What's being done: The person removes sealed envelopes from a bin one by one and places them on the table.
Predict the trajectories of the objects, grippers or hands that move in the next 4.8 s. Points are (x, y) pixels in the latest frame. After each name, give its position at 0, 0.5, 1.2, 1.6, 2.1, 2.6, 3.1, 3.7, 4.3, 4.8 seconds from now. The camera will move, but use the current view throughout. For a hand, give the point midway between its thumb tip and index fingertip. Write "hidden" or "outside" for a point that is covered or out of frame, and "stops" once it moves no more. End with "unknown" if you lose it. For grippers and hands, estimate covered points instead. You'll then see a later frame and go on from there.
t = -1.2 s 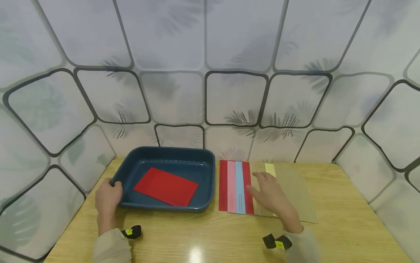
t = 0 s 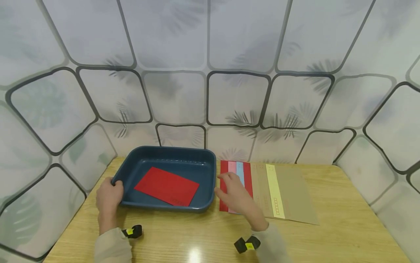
right hand: (216, 183) (208, 186) (198, 189) (192, 189) (186, 190) (184, 190) (186, 195) (187, 195) (188, 191) (186, 186)

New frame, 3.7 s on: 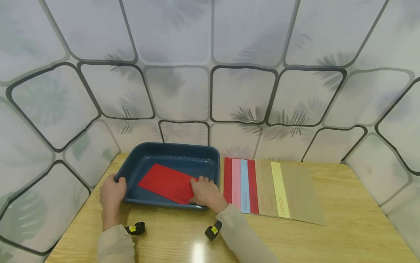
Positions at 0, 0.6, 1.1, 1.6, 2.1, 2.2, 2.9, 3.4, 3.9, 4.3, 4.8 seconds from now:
red envelope: (169, 184) (168, 184) (166, 183) (167, 181) (168, 180) (168, 180) (173, 178) (177, 177) (181, 175) (189, 176) (190, 186)
right hand: (190, 193) (191, 189) (189, 184) (190, 182) (190, 180) (190, 179) (194, 174) (197, 171) (201, 168) (207, 166) (208, 172)

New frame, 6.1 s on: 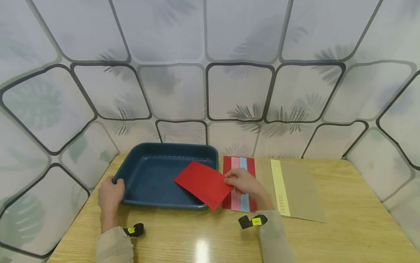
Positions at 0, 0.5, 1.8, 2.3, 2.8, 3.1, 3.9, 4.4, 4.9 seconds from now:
red envelope: (205, 184) (207, 182) (225, 166) (237, 165) (249, 165) (257, 166) (280, 168) (287, 177) (306, 184)
right hand: (223, 180) (227, 180) (241, 182) (252, 181) (265, 177) (274, 180) (295, 181) (304, 188) (323, 194)

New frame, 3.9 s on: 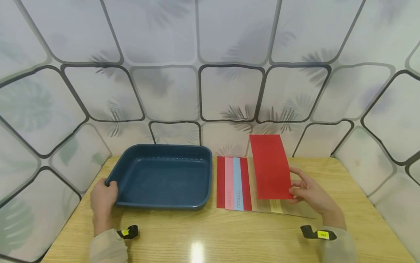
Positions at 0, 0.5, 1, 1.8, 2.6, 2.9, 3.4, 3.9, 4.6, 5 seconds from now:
red envelope: (272, 167) (279, 175) (297, 181) (307, 182) (302, 186) stops
right hand: (286, 179) (295, 185) (313, 191) (322, 192) (318, 198) (319, 199) (319, 199) (319, 199) (322, 197) (323, 198)

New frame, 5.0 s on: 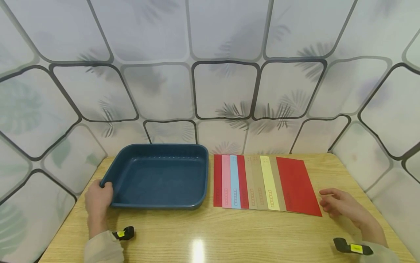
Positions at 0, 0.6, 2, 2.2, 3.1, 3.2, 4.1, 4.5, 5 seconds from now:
right hand: (320, 195) (323, 188) (298, 179) (293, 178) unknown

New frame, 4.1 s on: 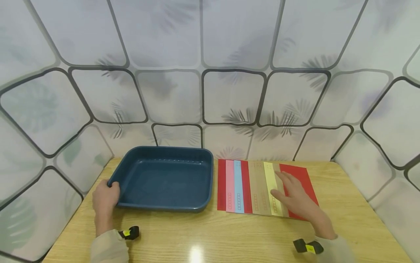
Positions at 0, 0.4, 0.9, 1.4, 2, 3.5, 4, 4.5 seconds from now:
right hand: (273, 181) (266, 180) (254, 178) (241, 179) (222, 182) (179, 190) (174, 187) (173, 189)

